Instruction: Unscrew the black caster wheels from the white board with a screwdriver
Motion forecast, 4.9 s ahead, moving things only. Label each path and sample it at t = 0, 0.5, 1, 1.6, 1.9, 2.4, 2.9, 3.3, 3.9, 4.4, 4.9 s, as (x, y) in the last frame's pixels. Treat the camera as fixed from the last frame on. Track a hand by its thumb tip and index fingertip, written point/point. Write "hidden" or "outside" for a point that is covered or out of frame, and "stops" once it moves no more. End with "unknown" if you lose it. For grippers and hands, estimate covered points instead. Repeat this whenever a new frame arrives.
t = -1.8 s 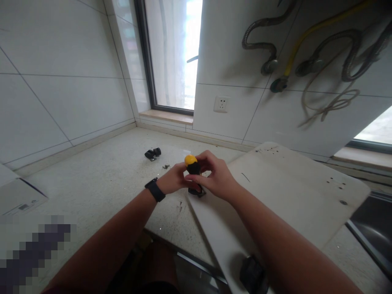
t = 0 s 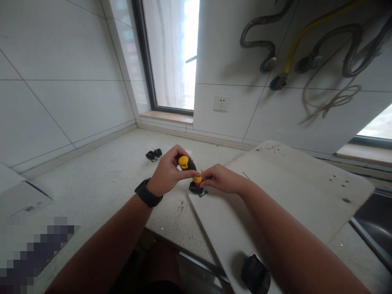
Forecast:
left hand: (201, 175)/(187, 161) (201, 175)/(198, 154) (202, 176)/(201, 153) (197, 182)/(195, 163) (202, 180)/(196, 157) (201, 173)/(190, 163) (196, 174)/(201, 161) (196, 174)/(204, 153) (200, 173)/(197, 157) (200, 171)/(185, 163) (197, 176)/(194, 160)

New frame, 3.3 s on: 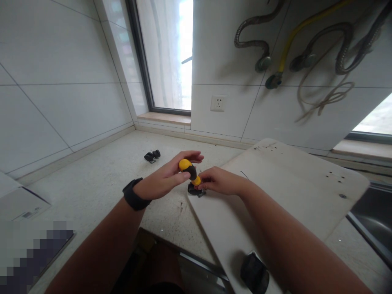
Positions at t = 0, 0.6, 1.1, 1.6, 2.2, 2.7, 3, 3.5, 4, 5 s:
left hand: (193, 175)/(200, 154) (197, 174)/(193, 158) (197, 171)/(182, 164) (194, 177)/(190, 161) (192, 176)/(196, 159) (194, 179)/(201, 155) (199, 175)/(184, 167) (193, 174)/(197, 158) (191, 175)/(200, 149) (196, 176)/(200, 155)

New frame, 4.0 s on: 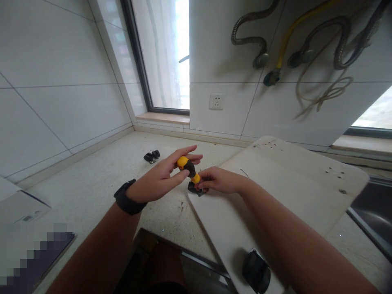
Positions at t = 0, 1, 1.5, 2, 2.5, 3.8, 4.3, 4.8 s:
yellow and black screwdriver: (190, 169) (191, 171) (192, 173) (191, 173) (192, 174) (195, 167) (240, 142) (239, 143)
left hand: (191, 174)/(199, 148) (196, 175)/(199, 155) (195, 178)/(200, 163) (200, 178)/(191, 169) (198, 185)/(199, 171) (204, 174)/(200, 159) (209, 199)/(210, 196) (202, 199)/(202, 200)
right hand: (197, 188)/(197, 191) (202, 189)/(200, 189) (204, 191)/(202, 190) (202, 191)/(201, 191) (202, 192)/(201, 191) (203, 185)/(200, 169) (222, 143)/(226, 143) (224, 144)/(228, 144)

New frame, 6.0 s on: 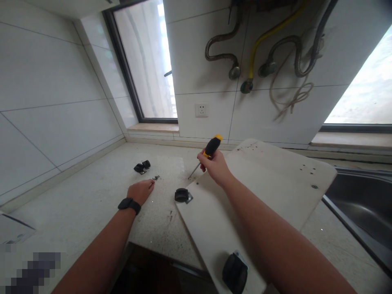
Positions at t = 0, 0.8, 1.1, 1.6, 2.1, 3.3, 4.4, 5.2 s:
yellow and black screwdriver: (209, 151) (209, 157) (207, 158) (202, 167) (208, 169) (186, 158) (180, 161) (178, 164)
white board: (255, 207) (255, 207) (254, 210) (255, 214) (270, 228) (258, 217) stops
black caster wheel: (183, 195) (183, 195) (183, 195) (183, 198) (187, 197) (187, 188) stops
left hand: (153, 183)/(153, 184) (163, 192)/(165, 193) (187, 213)/(180, 200) (188, 216)/(184, 198) (186, 211)/(185, 193) (182, 201)/(185, 189) (182, 203)/(185, 192) (182, 203)/(184, 193)
right hand: (197, 155)/(201, 155) (197, 157)/(201, 154) (200, 161)/(204, 147) (197, 170)/(202, 153) (203, 172)/(206, 154) (179, 165)/(182, 140) (169, 167)/(175, 152) (166, 166)/(168, 155)

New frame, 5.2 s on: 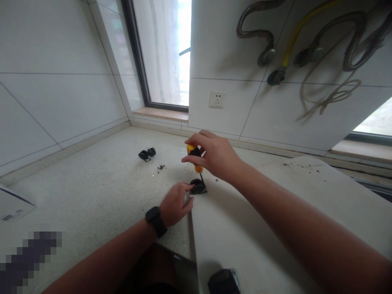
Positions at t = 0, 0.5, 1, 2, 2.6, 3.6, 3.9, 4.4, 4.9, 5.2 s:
left hand: (191, 199)/(194, 189) (191, 198)/(195, 189) (191, 198)/(194, 189) (207, 193)/(202, 182) stops
right hand: (183, 159)/(185, 147) (185, 162)/(182, 146) (187, 162)/(183, 146) (191, 161)/(180, 138) (188, 158)/(188, 148) (195, 158)/(187, 141) (192, 159)/(186, 140) (191, 160)/(185, 140) (193, 160)/(185, 138) (189, 162)/(182, 143)

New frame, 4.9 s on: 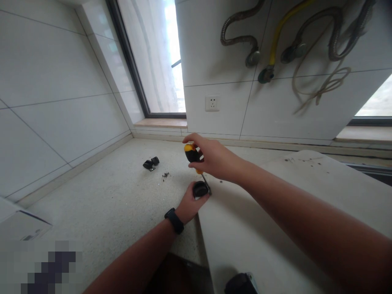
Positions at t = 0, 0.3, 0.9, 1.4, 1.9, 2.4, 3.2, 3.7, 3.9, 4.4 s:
right hand: (192, 165)/(182, 146) (188, 168)/(180, 151) (187, 167)/(179, 151) (185, 170)/(179, 149) (184, 168)/(181, 149) (189, 167)/(178, 148) (189, 166)/(179, 148) (189, 168)/(178, 148) (194, 164)/(180, 143) (194, 163)/(181, 142)

